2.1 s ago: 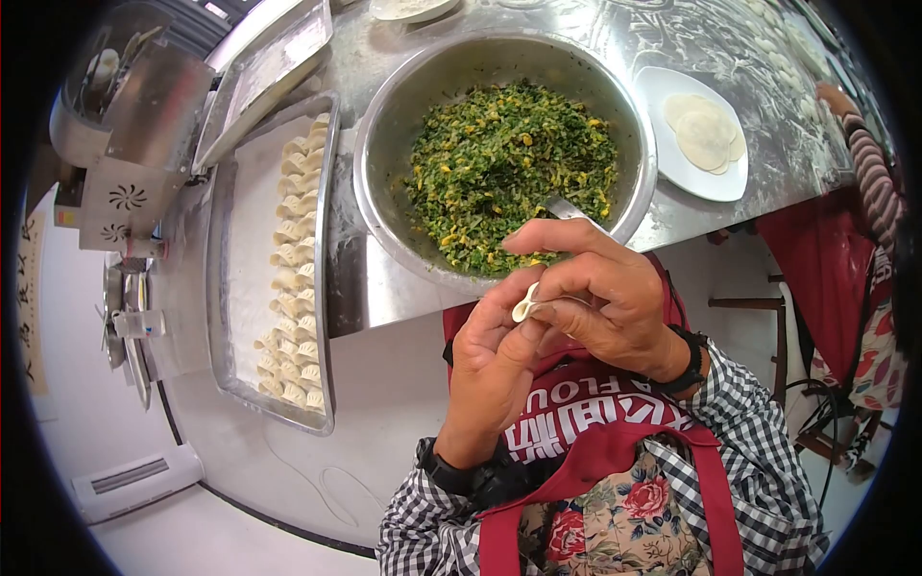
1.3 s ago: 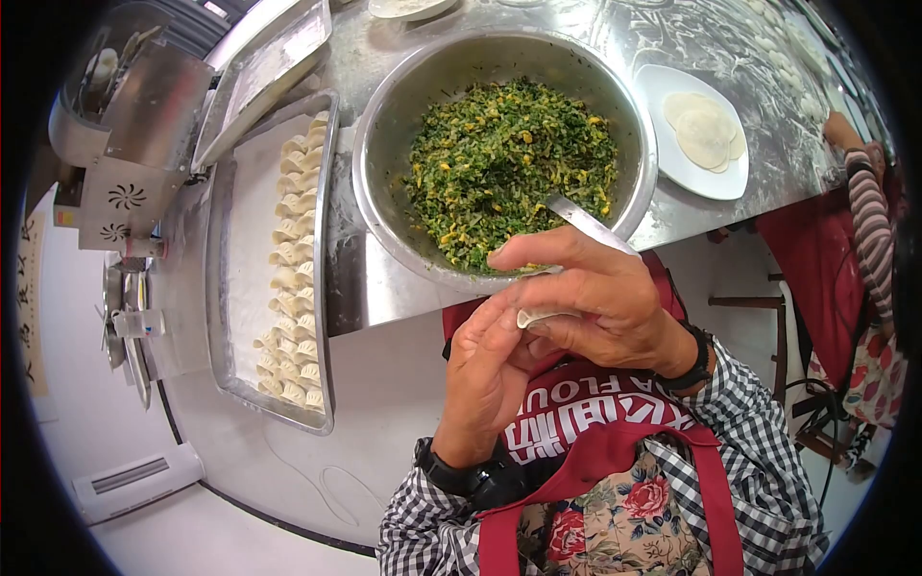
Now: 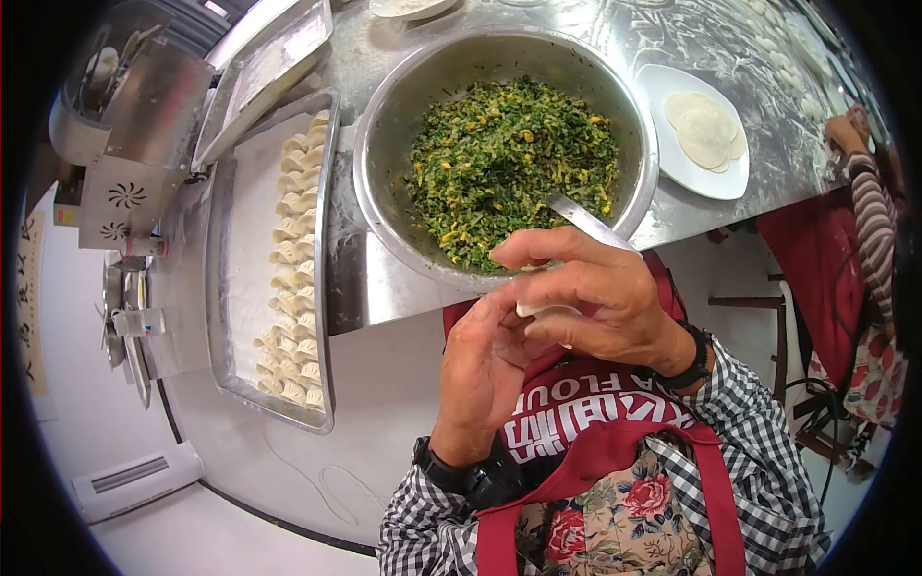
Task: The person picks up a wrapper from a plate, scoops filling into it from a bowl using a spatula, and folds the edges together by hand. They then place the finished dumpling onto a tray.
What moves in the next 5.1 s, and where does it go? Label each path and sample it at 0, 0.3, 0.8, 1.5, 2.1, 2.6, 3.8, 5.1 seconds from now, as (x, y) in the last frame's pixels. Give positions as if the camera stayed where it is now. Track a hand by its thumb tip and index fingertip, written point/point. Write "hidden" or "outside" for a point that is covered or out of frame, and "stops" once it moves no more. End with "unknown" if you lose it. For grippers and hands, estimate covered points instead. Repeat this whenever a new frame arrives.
pleated dumpling: (539, 310) (544, 314) (549, 326) (549, 322) (550, 313) (538, 304) (532, 306) (526, 318)
left hand: (480, 304)/(532, 275) (487, 304)/(540, 274) (488, 327)/(541, 282) (492, 314)/(541, 281) (494, 312)/(547, 281) (485, 300)/(531, 275) (500, 302)/(525, 268) (496, 302)/(517, 263)
right hand: (534, 312)/(539, 309) (538, 316)/(545, 312) (538, 337)/(533, 309) (543, 338)/(552, 321) (541, 342)/(540, 320) (536, 327)/(535, 313) (542, 314)/(540, 301) (521, 328)/(511, 296)

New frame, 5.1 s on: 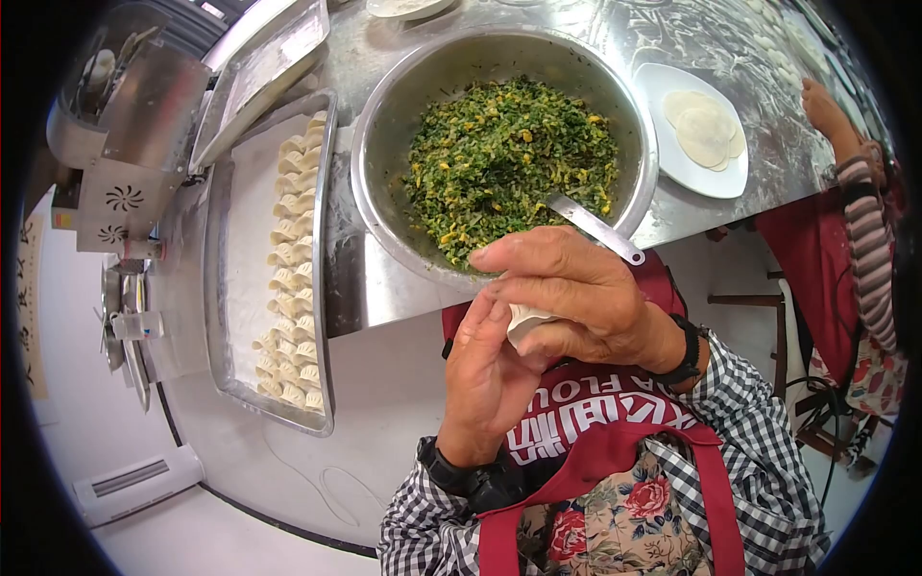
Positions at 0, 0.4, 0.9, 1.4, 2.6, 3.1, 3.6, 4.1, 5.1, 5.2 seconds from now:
left hand: (494, 304)/(514, 264) (494, 303)/(516, 263) (488, 302)/(510, 260) (491, 296)/(520, 260) (482, 290)/(540, 260) (493, 294)/(552, 268) (496, 293)/(553, 263) (503, 294)/(558, 277) (469, 296)/(543, 272) (466, 292)/(535, 265)
right hand: (519, 330)/(508, 298) (522, 334)/(508, 302) (519, 336)/(513, 304) (522, 352)/(510, 300) (538, 336)/(531, 322) (534, 335)/(536, 323) (543, 354)/(542, 335) (537, 353)/(537, 341) (538, 344)/(532, 328) (534, 341)/(532, 323)

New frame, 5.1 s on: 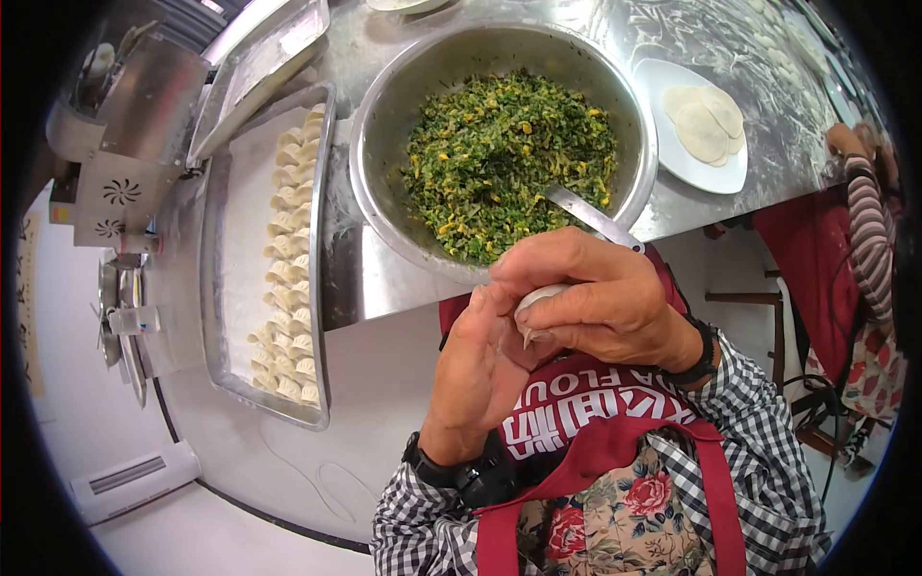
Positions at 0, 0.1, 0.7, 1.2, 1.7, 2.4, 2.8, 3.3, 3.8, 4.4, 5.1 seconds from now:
pleated dumpling: (536, 307) (525, 324) (511, 328) (495, 321) (227, 319) (260, 315) hidden hidden hidden hidden hidden
round dumpling wrapper: hidden hidden hidden hidden hidden hidden hidden (705, 125) (697, 127) (706, 123) (504, 243)
left hand: (469, 286)/(544, 263) (466, 282)/(536, 256) (444, 287)/(506, 250) (458, 282)/(508, 248) (230, 321)/(221, 300) (256, 320)/(260, 302) (251, 323)/(257, 297) (256, 311)/(253, 279) (427, 335)/(435, 313) (452, 320)/(462, 287) (455, 247)/(490, 214)
right hand: (538, 335)/(533, 319) (535, 332)/(532, 314) (502, 329)/(500, 290) (489, 340)/(474, 281) (543, 317)/(532, 305) (583, 297)/(584, 289) (705, 187)/(699, 173) (726, 124)/(724, 114) (716, 131)/(718, 121) (744, 113)/(735, 114) (621, 270)/(613, 231)

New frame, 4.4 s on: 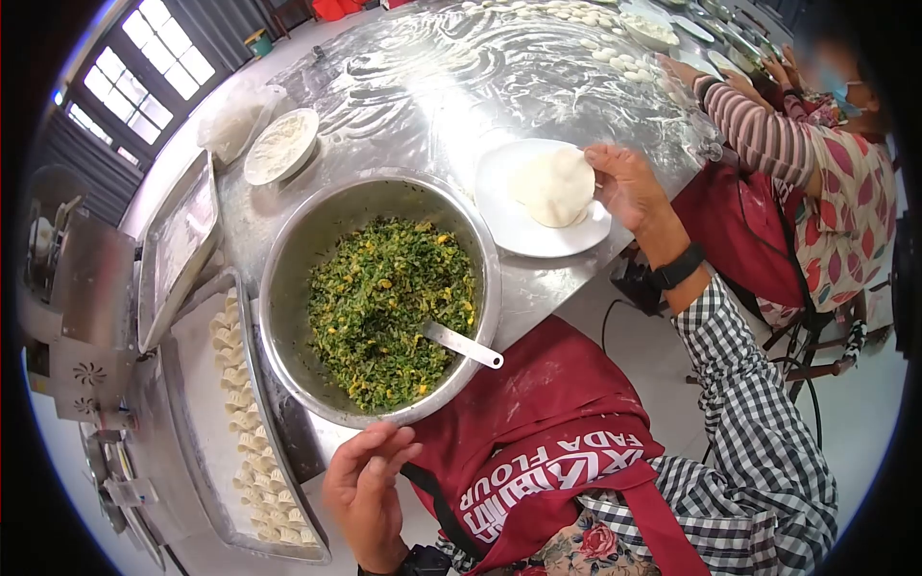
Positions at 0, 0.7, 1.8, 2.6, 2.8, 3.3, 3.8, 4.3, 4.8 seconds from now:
round dumpling wrapper: (555, 184) (400, 385) (374, 446) (371, 443) (370, 441) (375, 412) (355, 419) (340, 442) (344, 440)
flat metal spatula: (462, 344) (462, 344) (432, 324) (408, 322) (405, 318) (389, 371) (385, 389) (380, 354) (394, 346)
left hand: (378, 459)/(378, 431) (359, 406)/(380, 367) (357, 449)/(349, 423) (341, 452)/(343, 425) (339, 452)/(341, 422) (328, 420)/(347, 384) (311, 432)/(333, 396) (300, 456)/(314, 421) (303, 455)/(317, 421)
right hand: (587, 154)/(579, 158) (501, 372)/(475, 350) (423, 326)/(420, 326) (390, 317)/(395, 312) (391, 305)/(391, 302) (395, 357)/(391, 348) (413, 391)/(402, 385) (381, 357)/(369, 355) (382, 336)/(384, 339)

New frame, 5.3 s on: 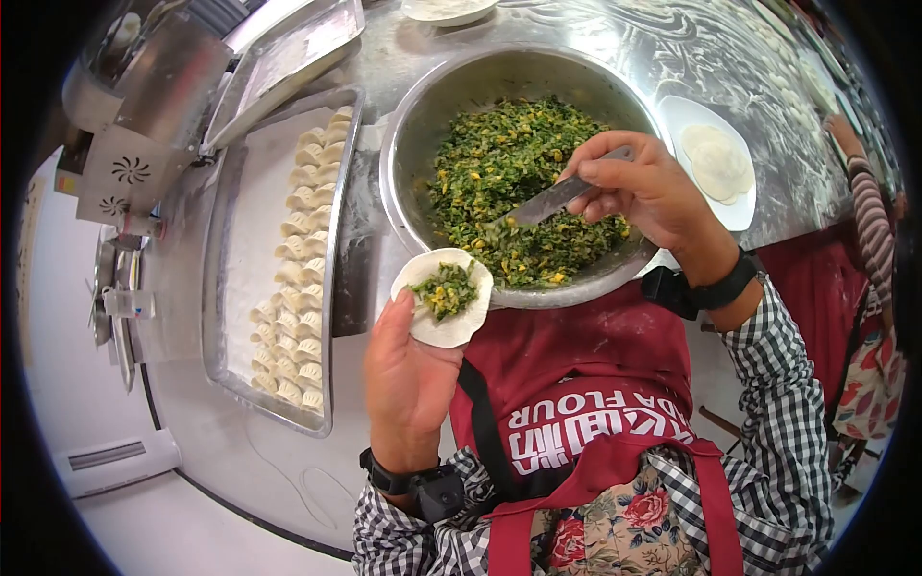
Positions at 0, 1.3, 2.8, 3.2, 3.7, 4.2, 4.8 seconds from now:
round dumpling wrapper: (442, 297) (496, 281) (505, 288) (508, 294) (561, 319) (587, 349) (586, 354)
flat metal spatula: (562, 192) (566, 263) (581, 243) (597, 227) stops
left hand: (401, 293)/(430, 261) (449, 268)/(487, 231) (461, 271)/(498, 243) (466, 277)/(499, 247) (515, 290)/(557, 273) (616, 381)/(611, 312) (592, 378)/(595, 290)
right hand: (587, 167)/(575, 167) (612, 249)/(598, 238) (641, 228)/(628, 216) (619, 282)/(623, 259) (607, 338)/(617, 323) (595, 350)/(609, 339) (605, 336)/(610, 326)

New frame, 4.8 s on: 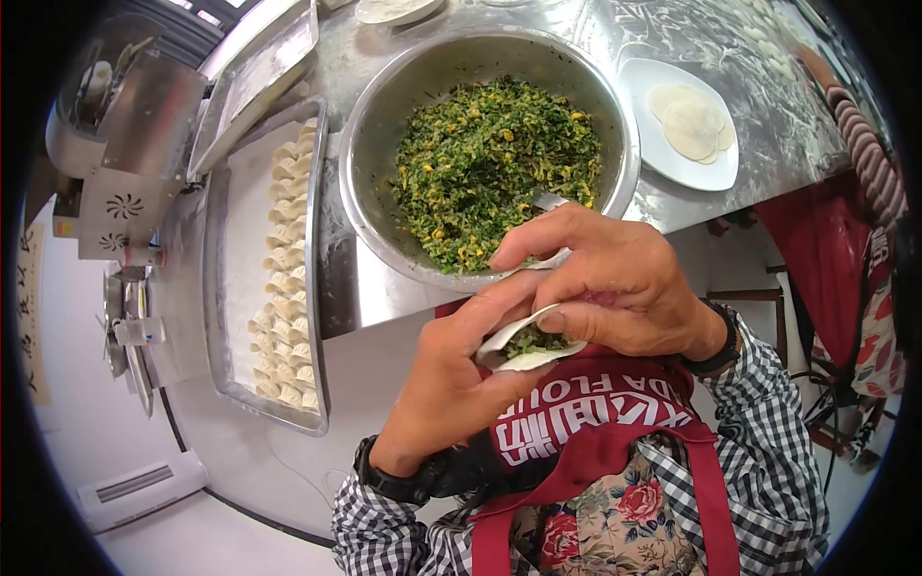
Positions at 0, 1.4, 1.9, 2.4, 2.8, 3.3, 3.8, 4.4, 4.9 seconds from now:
round dumpling wrapper: (530, 341) (523, 320) (511, 314) (482, 280) (480, 277) (477, 290) (477, 286) (480, 299) (482, 307)
left hand: (546, 366)/(540, 273) (539, 360)/(525, 267) (538, 346)/(518, 268) (503, 307)/(486, 262) (498, 306)/(470, 257) (501, 300)/(476, 261) (506, 300)/(467, 244) (508, 307)/(476, 252) (513, 317)/(483, 255)
right hand: (545, 321)/(547, 311) (555, 373)/(553, 334) (546, 333)/(552, 312) (524, 276)/(538, 255) (523, 291)/(526, 251) (516, 283)/(523, 262) (508, 281)/(519, 251) (515, 288)/(519, 265) (515, 299)/(514, 276)

